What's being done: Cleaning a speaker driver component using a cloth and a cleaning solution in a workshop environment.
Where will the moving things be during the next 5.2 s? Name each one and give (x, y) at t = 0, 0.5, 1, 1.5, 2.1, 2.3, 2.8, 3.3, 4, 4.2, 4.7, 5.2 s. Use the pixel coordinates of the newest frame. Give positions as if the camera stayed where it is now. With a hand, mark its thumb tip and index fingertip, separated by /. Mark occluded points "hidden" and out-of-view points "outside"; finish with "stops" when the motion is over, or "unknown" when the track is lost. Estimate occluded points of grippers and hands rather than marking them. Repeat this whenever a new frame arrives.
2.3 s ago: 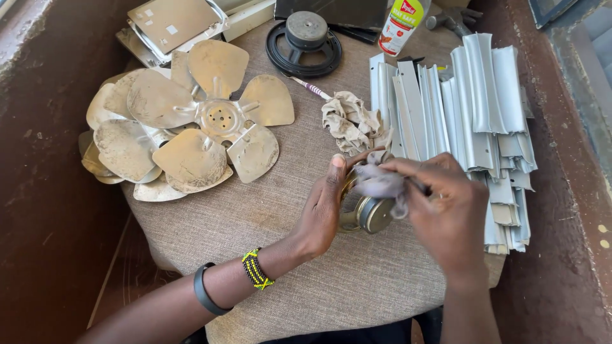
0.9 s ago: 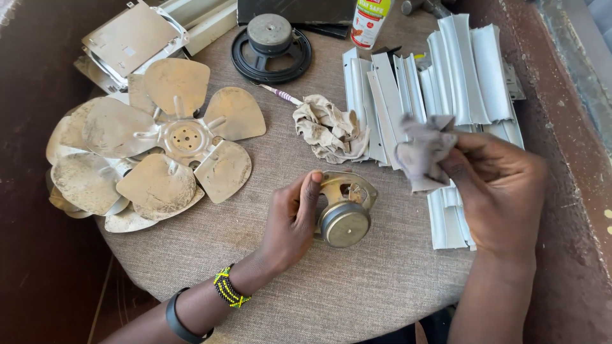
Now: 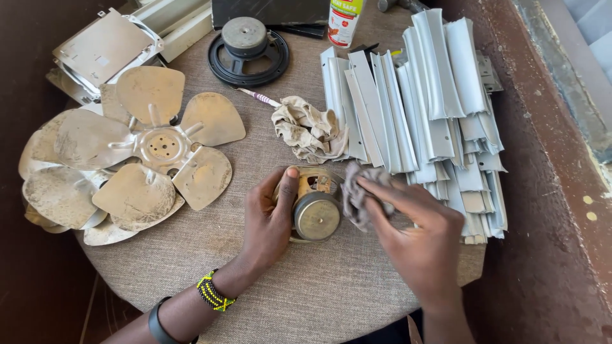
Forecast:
small brass-framed speaker driver: (314, 204) (314, 208) (318, 216) (319, 217) (308, 208) (308, 207) (306, 207) (305, 205) (324, 236) (323, 271) (314, 255) (303, 249)
gray cleaning cloth: (366, 194) (362, 206) (360, 242) (370, 215) (337, 226) (321, 269) (308, 296) (322, 272) (406, 242) (437, 252) (415, 249) (321, 210)
left hand: (296, 172)/(301, 198) (296, 177)/(312, 189) (301, 185)/(311, 207) (299, 184)/(314, 198) (281, 170)/(299, 192) (280, 169)/(288, 197) (278, 168)/(286, 197) (276, 167)/(293, 189) (351, 282)/(365, 273) outside/(341, 274) (319, 215)/(318, 217) (299, 218)/(286, 223)
right hand: (368, 200)/(376, 177) (368, 213)/(370, 189) (365, 242)/(361, 219) (382, 225)/(392, 194) (336, 229)/(344, 204) (320, 286)/(316, 259) (308, 305)/(300, 279) (324, 282)/(319, 246) (430, 247)/(428, 216) (465, 255)/(465, 227) (444, 229)/(436, 214) (312, 217)/(309, 205)

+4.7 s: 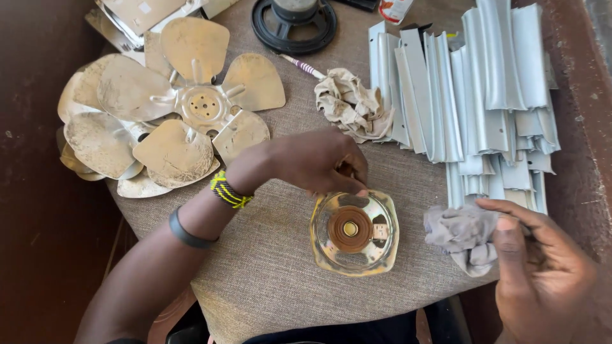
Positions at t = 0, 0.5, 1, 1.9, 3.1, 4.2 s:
small brass-framed speaker driver: (353, 231) (343, 224) (337, 219) (349, 233) (350, 205) (352, 211)
gray cleaning cloth: (463, 237) (368, 187) (385, 195) (396, 214) (431, 196) (405, 199)
left hand: (363, 191)/(360, 194) (342, 193)/(327, 196) (336, 185)/(313, 190) (352, 187)/(333, 192) (347, 171)/(335, 173) (342, 172)/(340, 173)
right hand: (502, 219)/(490, 204) (355, 193)/(356, 180) (394, 201)/(388, 187) (389, 225)/(383, 201) (433, 196)/(439, 169) (429, 212)/(396, 183)

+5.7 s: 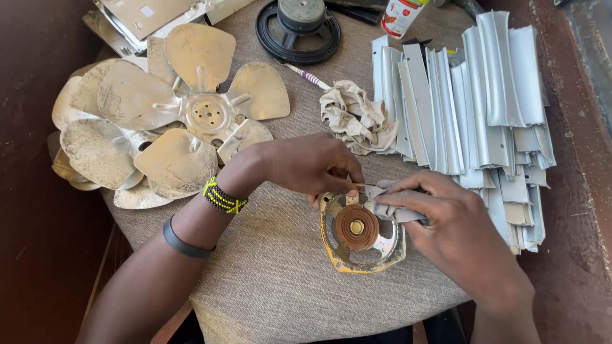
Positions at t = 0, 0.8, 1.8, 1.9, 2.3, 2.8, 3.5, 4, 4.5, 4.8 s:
small brass-framed speaker driver: (360, 229) (362, 234) (366, 244) (365, 246) (364, 251) (361, 259) (358, 264) stops
gray cleaning cloth: (393, 203) (396, 202) (416, 224) (423, 233) (415, 234) (421, 281) (399, 274) (413, 269) (396, 278) (432, 288)
left hand: (355, 193)/(353, 200) (353, 208)/(376, 187) (370, 193)/(353, 192) (361, 197)/(348, 198) (385, 214)/(386, 213) (375, 228)/(368, 212) (385, 225)/(368, 219) (386, 228)/(378, 222) stops
right hand: (411, 221)/(376, 201) (416, 218)/(385, 183) (427, 244)/(405, 216) (443, 254)/(414, 226) (433, 252)/(406, 220) (436, 294)/(411, 264) (414, 293)/(392, 263) (434, 288)/(405, 247) (414, 306)/(379, 268) (434, 309)/(393, 270)

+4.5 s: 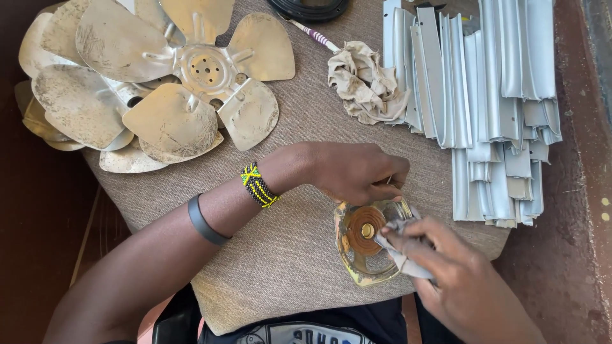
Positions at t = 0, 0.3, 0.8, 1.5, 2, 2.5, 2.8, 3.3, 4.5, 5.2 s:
small brass-framed speaker driver: (372, 236) (372, 235) (370, 234) (369, 238) (371, 241) (372, 248) (373, 237) (368, 222) (370, 231) (378, 220)
gray cleaning cloth: (404, 248) (440, 258) hidden hidden hidden (378, 249) (367, 247) (358, 257) (364, 219) (370, 250)
left hand: (399, 198)/(388, 193) (398, 198)/(389, 192) (399, 196)/(385, 191) (382, 204)/(389, 191) (384, 209)/(394, 194) (396, 199)/(396, 191) (406, 200)/(392, 190) (402, 195)/(397, 187) (415, 189)/(395, 193) (417, 193)/(404, 196)
right hand: (421, 275)/(388, 238) (439, 278)/(402, 241) (373, 298)/(404, 296) (398, 282)/(391, 280) (404, 286)/(392, 278) (385, 276)/(356, 233) (398, 285)/(363, 249) (388, 289)/(354, 267) (372, 237)/(353, 211) (389, 260)/(357, 263)

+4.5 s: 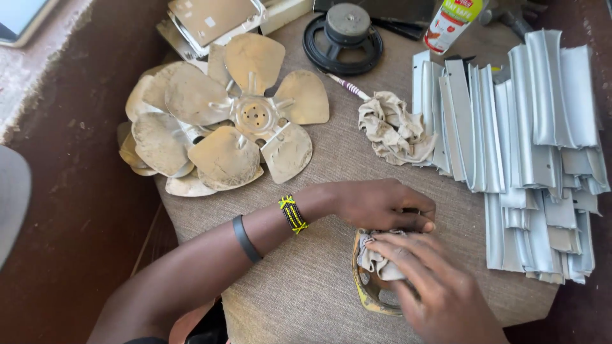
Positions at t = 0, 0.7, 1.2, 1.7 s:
small brass-framed speaker driver: (387, 268) (395, 257) (397, 265) (399, 266)
gray cleaning cloth: (382, 255) (383, 285) (380, 267) (388, 288)
left hand: (432, 231)/(414, 233) (433, 234)/(423, 236) (438, 236)/(429, 240) (439, 238)/(429, 240)
right hand: (390, 275)/(371, 246) (401, 297)/(370, 296) outside/(351, 323) outside/(368, 332)

